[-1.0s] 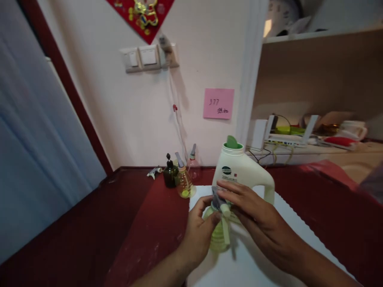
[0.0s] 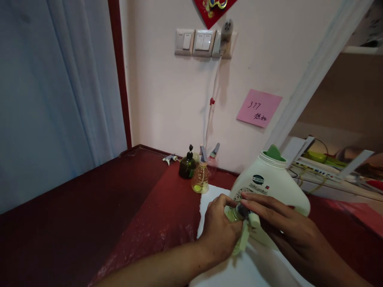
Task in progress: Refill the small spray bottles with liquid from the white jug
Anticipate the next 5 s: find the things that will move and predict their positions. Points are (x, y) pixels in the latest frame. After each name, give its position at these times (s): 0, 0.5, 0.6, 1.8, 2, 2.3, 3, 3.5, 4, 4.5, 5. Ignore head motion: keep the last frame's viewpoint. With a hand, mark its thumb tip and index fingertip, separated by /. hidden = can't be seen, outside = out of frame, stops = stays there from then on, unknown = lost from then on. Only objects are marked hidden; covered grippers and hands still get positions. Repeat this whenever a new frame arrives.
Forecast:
left hand: (249, 220)/(237, 209) (249, 221)/(241, 206) (250, 220)/(241, 206) (246, 218)/(249, 209) (249, 221)/(248, 207) (248, 219)/(239, 208) (249, 220)/(239, 205) (246, 215)/(251, 204) (244, 219)/(242, 207) (242, 211)/(250, 200) (219, 184)/(215, 198)
right hand: (262, 216)/(241, 205) (262, 217)/(242, 204) (263, 218)/(243, 204) (263, 216)/(243, 203) (264, 215)/(243, 202) (264, 215)/(243, 202) (264, 215)/(242, 202) (263, 215)/(243, 201) (263, 214)/(242, 202) (259, 224)/(260, 196) (225, 240)/(233, 208)

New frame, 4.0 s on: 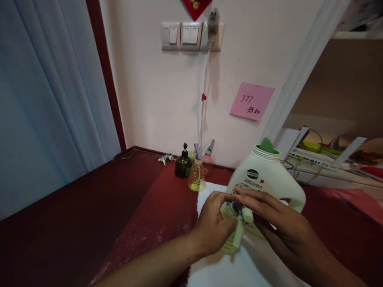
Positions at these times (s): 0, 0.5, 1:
left hand: (240, 216)/(237, 204) (237, 208)/(244, 197) (213, 182)/(211, 196)
right hand: (257, 212)/(235, 201) (254, 220)/(255, 192) (221, 239)/(228, 206)

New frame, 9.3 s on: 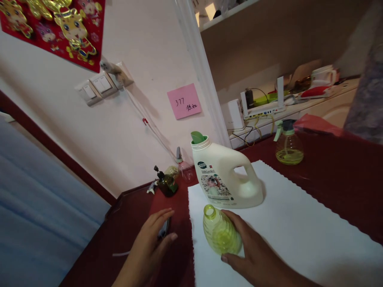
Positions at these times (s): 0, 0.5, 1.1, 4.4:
yellow ribbed bottle: (221, 232) (219, 235) (211, 233) (201, 228)
left hand: (174, 231)/(176, 214) (211, 227)/(204, 196) (207, 213)/(206, 203) (209, 206)/(206, 197)
right hand: (230, 255)/(223, 212) (238, 224)/(238, 207) (227, 162)/(234, 164) unknown

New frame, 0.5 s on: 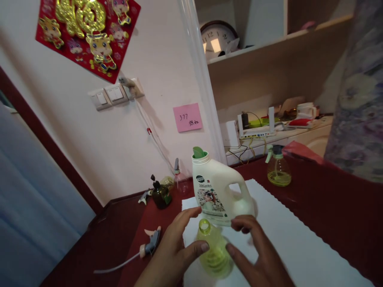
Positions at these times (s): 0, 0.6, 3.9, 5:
yellow ribbed bottle: (214, 250) (206, 246) (197, 241) (197, 241)
left hand: (207, 241)/(201, 208) (204, 226)/(203, 216) (205, 219)/(203, 211) (206, 220)/(203, 211)
right hand: (232, 240)/(233, 223) (225, 177)/(231, 180) unknown

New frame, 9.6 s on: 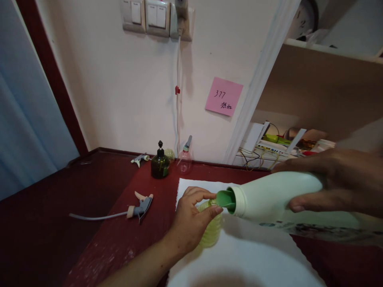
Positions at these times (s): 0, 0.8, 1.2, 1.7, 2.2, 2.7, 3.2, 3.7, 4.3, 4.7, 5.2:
yellow ribbed bottle: (209, 226) (210, 227) (210, 226) (213, 224) (219, 223) (222, 223) (222, 225) (210, 220) stops
gray and peach spray head with tube: (141, 207) (141, 207) (141, 207) (141, 207) (141, 207) (141, 207) (141, 207) (141, 207) (141, 206) (163, 186) (235, 121)
white jug with green spout: (288, 204) (289, 203) (290, 203) (300, 218) (278, 194) (253, 190) (257, 192) stops
left hand: (221, 207)/(219, 198) (221, 207)/(220, 198) (221, 206)/(220, 198) (219, 204)/(218, 199) (215, 203)/(217, 197) (212, 204)/(219, 197) (205, 186)/(205, 177) (143, 169)/(133, 185) (132, 213)/(142, 204) unknown
right hand: (289, 201)/(279, 179) (286, 201)/(271, 181) (288, 203)/(273, 181) (294, 206)/(278, 181) (296, 181)/(291, 173) (273, 182)/(269, 175) (226, 228)/(235, 194) (205, 237)/(214, 201) (207, 238)/(213, 202) stops

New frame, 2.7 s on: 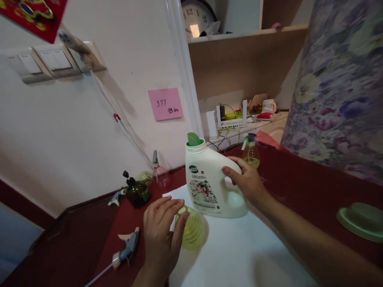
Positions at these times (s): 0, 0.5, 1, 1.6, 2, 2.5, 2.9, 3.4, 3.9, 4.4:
gray and peach spray head with tube: (128, 248) (128, 248) (128, 248) (129, 250) (130, 224) (132, 153) (168, 183) (174, 195) stops
left hand: (183, 213)/(185, 204) (164, 204)/(166, 194) (96, 223)/(94, 243) (121, 264)/(131, 246) unknown
right hand: (222, 167)/(223, 160) (197, 230)/(196, 195) (190, 246)/(191, 206) (194, 246)/(191, 207) stops

